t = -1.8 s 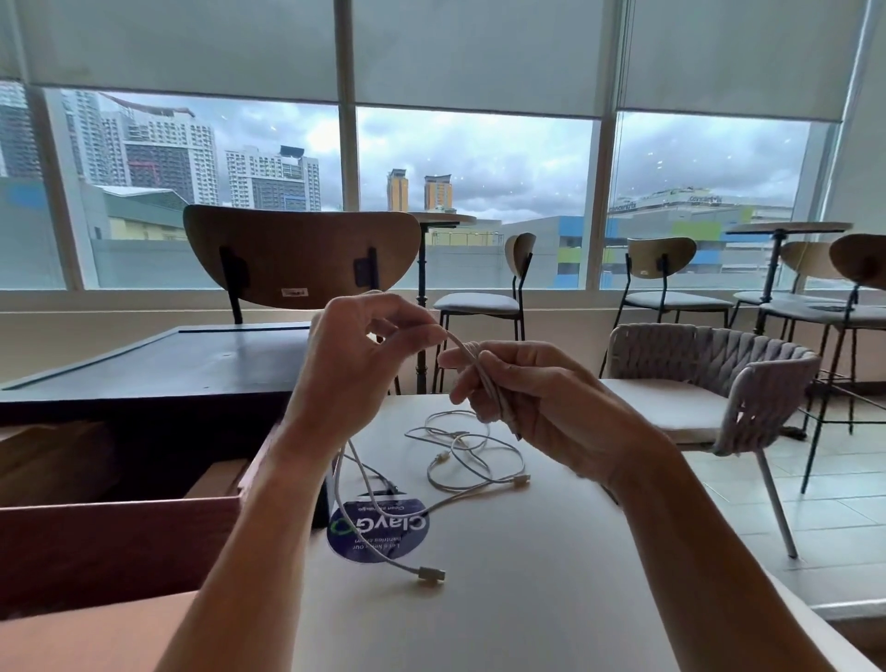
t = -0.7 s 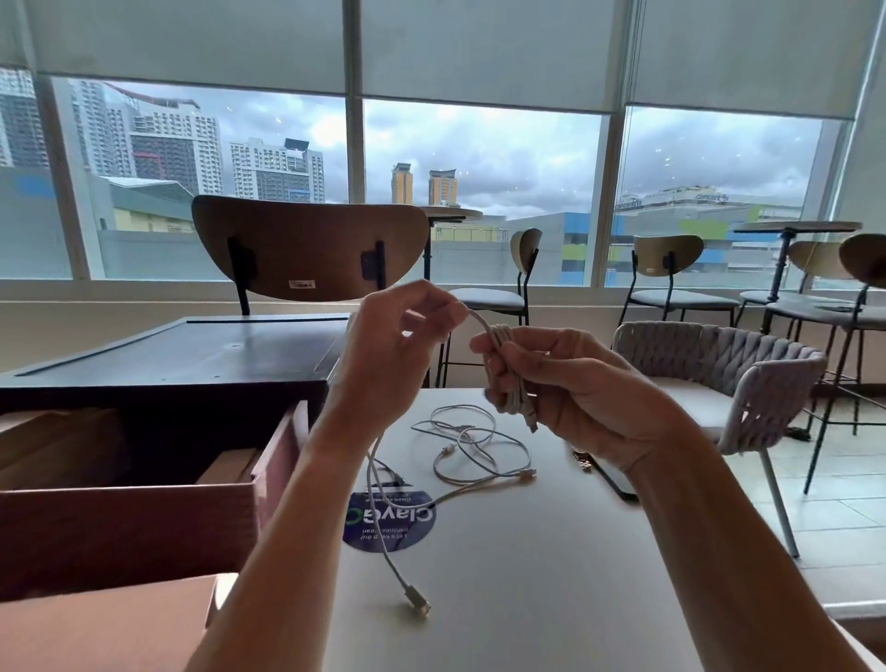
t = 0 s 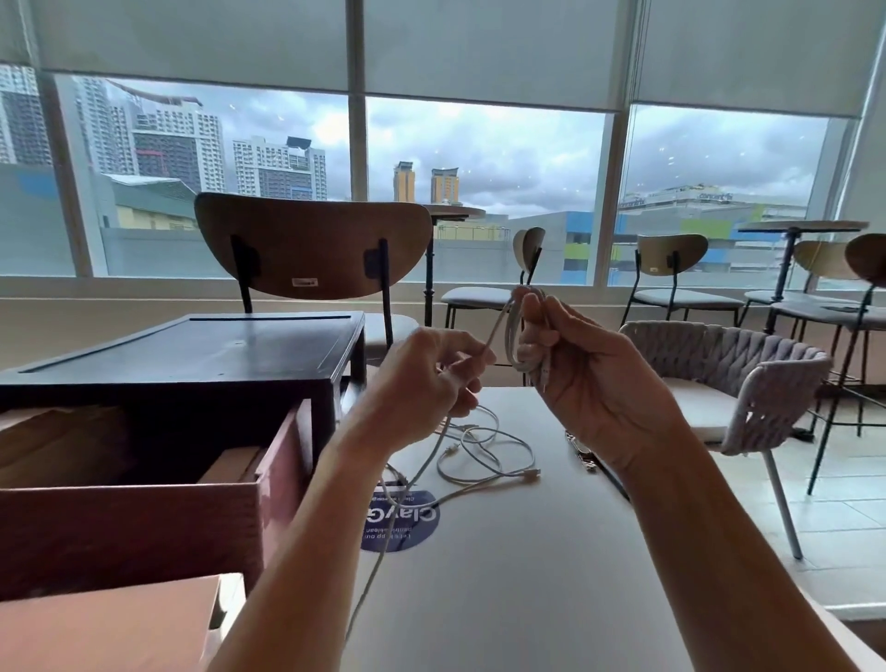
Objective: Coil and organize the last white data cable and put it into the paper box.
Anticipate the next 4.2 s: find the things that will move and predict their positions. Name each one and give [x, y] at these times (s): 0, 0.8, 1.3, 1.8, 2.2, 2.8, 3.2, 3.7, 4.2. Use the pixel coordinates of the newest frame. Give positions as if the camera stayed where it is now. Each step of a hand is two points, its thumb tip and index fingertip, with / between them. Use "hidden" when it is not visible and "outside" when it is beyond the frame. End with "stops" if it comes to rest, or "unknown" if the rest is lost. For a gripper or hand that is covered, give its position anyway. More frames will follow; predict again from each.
white data cable: [518, 333] [536, 358] [528, 373] [507, 352] [495, 353] [485, 363] [481, 370] [484, 379] [511, 345]
left hand: [482, 361]/[495, 361] [514, 390]/[524, 393] [502, 328]/[485, 327] [496, 324]/[512, 303] [498, 328]/[505, 309] [471, 333]/[477, 316] [472, 336]/[480, 317] [475, 347]/[489, 331] [434, 384]/[438, 389]
right hand: [543, 307]/[511, 293] [528, 348]/[504, 340] [520, 358]/[484, 366] [524, 336]/[495, 342] [514, 333]/[483, 341] [501, 345]/[488, 337] [495, 359]/[482, 352] [500, 365]/[489, 378] [539, 339]/[522, 348]

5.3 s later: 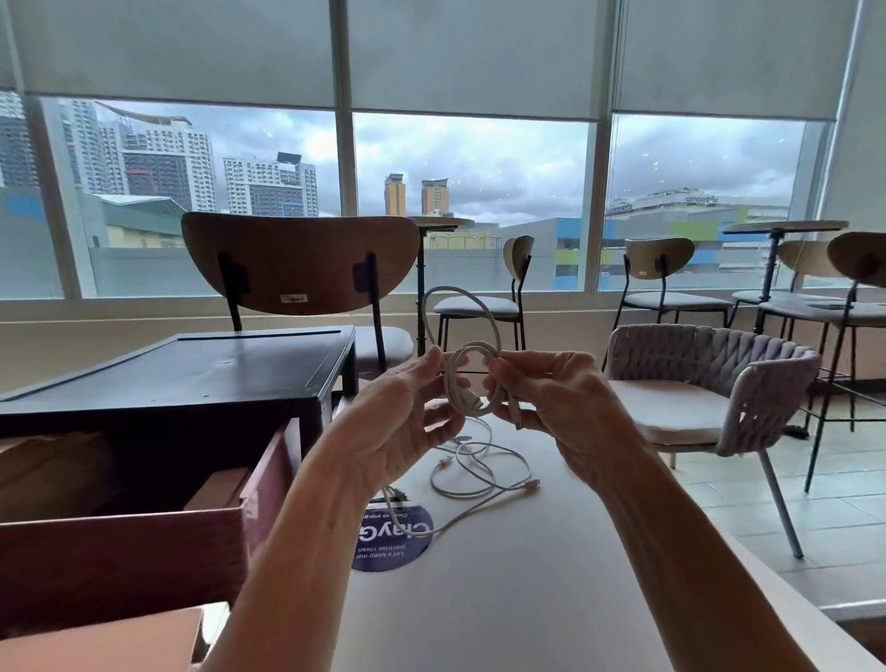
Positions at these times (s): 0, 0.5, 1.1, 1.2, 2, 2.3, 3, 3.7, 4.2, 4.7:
white data cable: [473, 377] [480, 371] [512, 348] [502, 353] [465, 392] [434, 364] [363, 333] [483, 405] [463, 408] [439, 382]
left hand: [448, 353]/[473, 365] [481, 418]/[468, 376] [435, 500]/[446, 494] [446, 491]/[457, 471] [462, 351]/[471, 336] [414, 331]/[426, 321] [330, 309]/[329, 293] [471, 374]/[492, 367] [464, 370]/[477, 368] [429, 346]/[446, 346]
right hand: [489, 367]/[481, 363] [494, 357]/[494, 342] [531, 337]/[528, 327] [520, 341]/[516, 331] [475, 370]/[491, 369] [471, 370]/[475, 349] [484, 397]/[492, 430] [520, 355]/[514, 349] [507, 350]/[506, 340] [524, 350]/[525, 341]

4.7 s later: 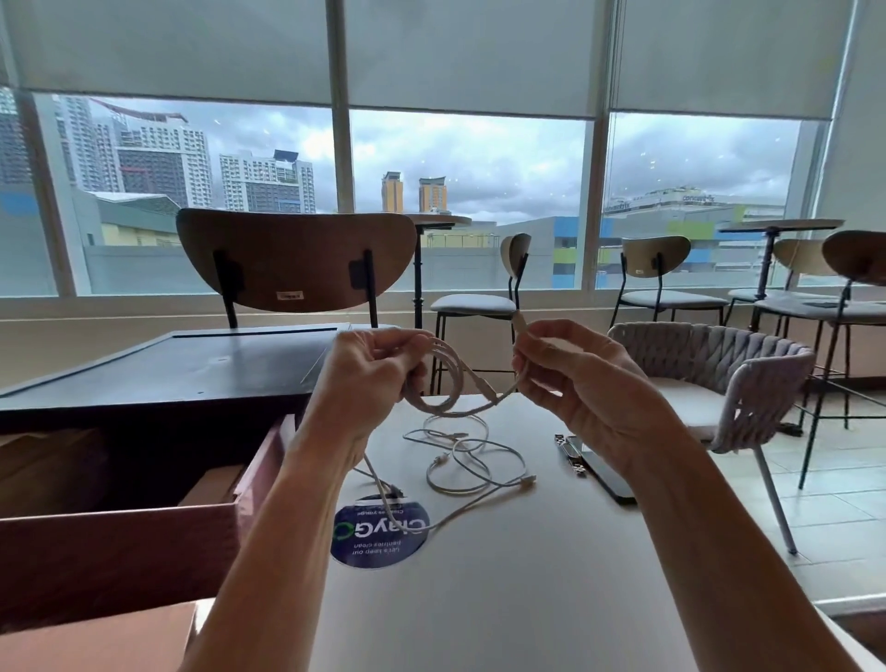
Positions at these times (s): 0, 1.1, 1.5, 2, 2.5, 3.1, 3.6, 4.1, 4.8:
white data cable: [435, 378] [459, 401] [456, 401] [473, 416] [472, 397] [497, 395] [497, 403] stops
left hand: [425, 342]/[441, 342] [451, 368]/[464, 369] [445, 370]/[453, 367] [470, 388]/[486, 377] [466, 362]/[463, 360] [495, 389]/[487, 375] [492, 384]/[486, 377] [480, 378]/[474, 380] [454, 374]/[455, 379]
right hand: [520, 346]/[521, 337] [460, 406]/[464, 371] [481, 361]/[496, 352] [509, 339]/[510, 335] [500, 378]/[494, 379] [507, 377]/[500, 367] [499, 380]/[493, 374] [491, 387]/[491, 372] [502, 394]/[496, 377]

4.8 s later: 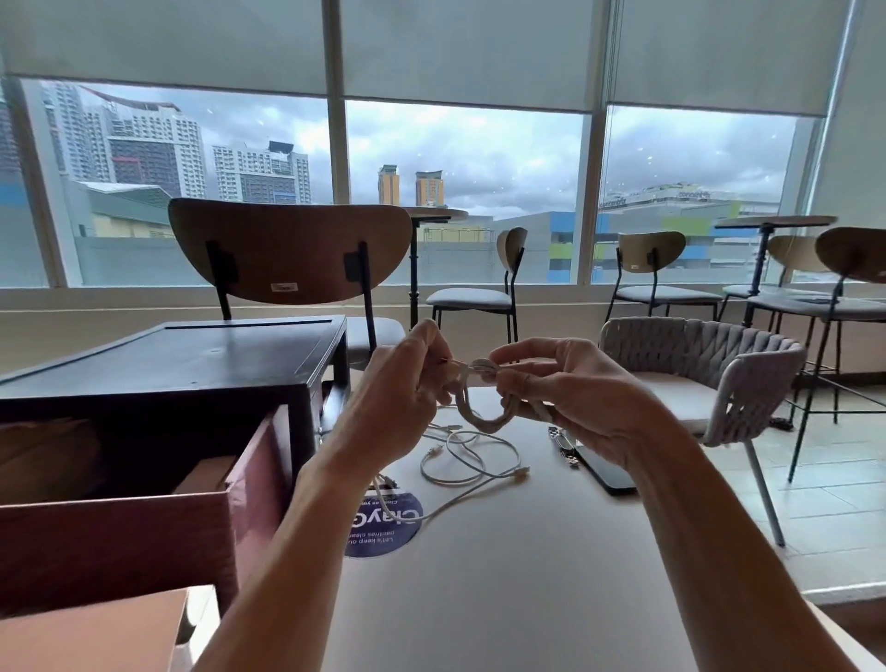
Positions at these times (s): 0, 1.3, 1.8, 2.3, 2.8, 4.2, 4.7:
white data cable: [485, 395] [301, 402] [185, 543] [174, 671] outside hidden hidden
white paper box: [111, 635] [111, 635] [111, 635] [97, 645] [105, 659] [140, 651] [208, 659]
left hand: [448, 365]/[449, 369] [264, 388]/[270, 376] outside/[30, 548] outside outside outside outside/[84, 599]
right hand: [495, 384]/[490, 367] [328, 407]/[321, 366] [228, 546]/[212, 494] [226, 651]/[213, 635] [44, 649]/[22, 632] [212, 647]/[242, 581] [290, 593]/[286, 569]

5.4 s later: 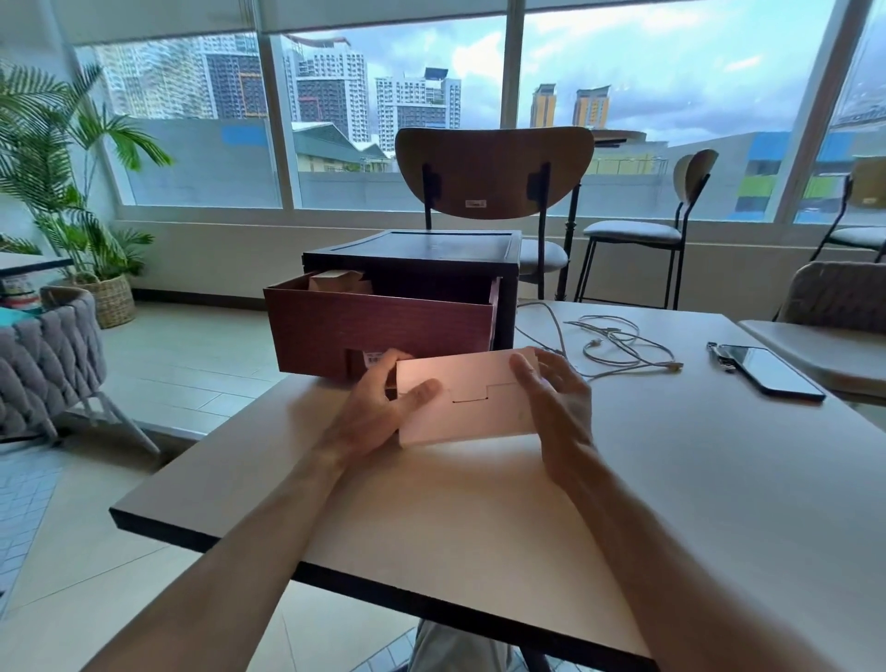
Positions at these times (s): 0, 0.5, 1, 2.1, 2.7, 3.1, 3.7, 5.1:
white paper box: [467, 396] [465, 377] [469, 376] [378, 272] [401, 310] stops
white paper box: [338, 283] [338, 283] [338, 283] [338, 283] [338, 283] [338, 283] [360, 284] [600, 252]
left hand: [438, 383]/[424, 372] [449, 379]/[415, 363] [454, 381]/[450, 339] [353, 235]/[372, 249] [372, 304]/[393, 299] [325, 267]/[323, 261] [324, 280]/[326, 274] [549, 221]/[551, 227]
right hand: [512, 354]/[520, 349] [483, 362]/[520, 346] [494, 354]/[521, 342] [481, 234]/[478, 261] [470, 247]/[469, 252] [432, 273]/[468, 257] [438, 275]/[470, 253] [666, 252]/[669, 243]

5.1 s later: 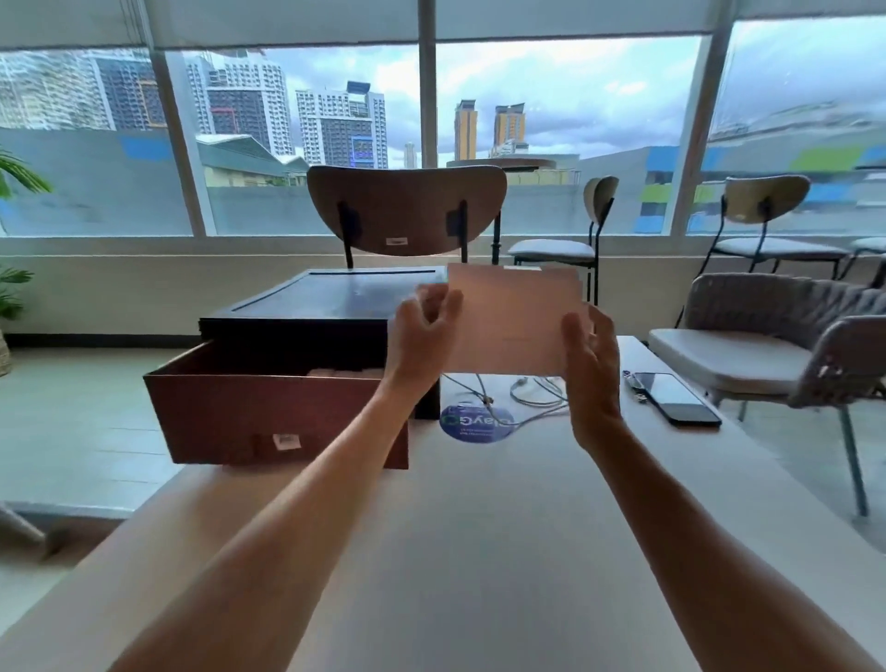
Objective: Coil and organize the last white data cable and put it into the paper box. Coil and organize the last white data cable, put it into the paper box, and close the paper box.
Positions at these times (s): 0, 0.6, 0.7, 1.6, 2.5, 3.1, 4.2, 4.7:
white paper box: [509, 321] [557, 439] [557, 447] stops
white data cable: [537, 398] [537, 398] [537, 398] [530, 351] [546, 327] [555, 295] [498, 303] [524, 276]
left hand: [458, 291]/[462, 295] [516, 412]/[495, 417] [506, 410]/[490, 417] [490, 315]/[485, 304] [488, 276]/[481, 265] [532, 338]/[526, 313] [463, 272]/[477, 276] [484, 281]/[486, 262]
right hand: [572, 316]/[575, 304] [612, 415]/[611, 417] [611, 421]/[609, 422] [589, 365]/[581, 344] [589, 369]/[589, 373] [618, 313]/[611, 317] [565, 350]/[547, 351] [575, 318]/[559, 318]

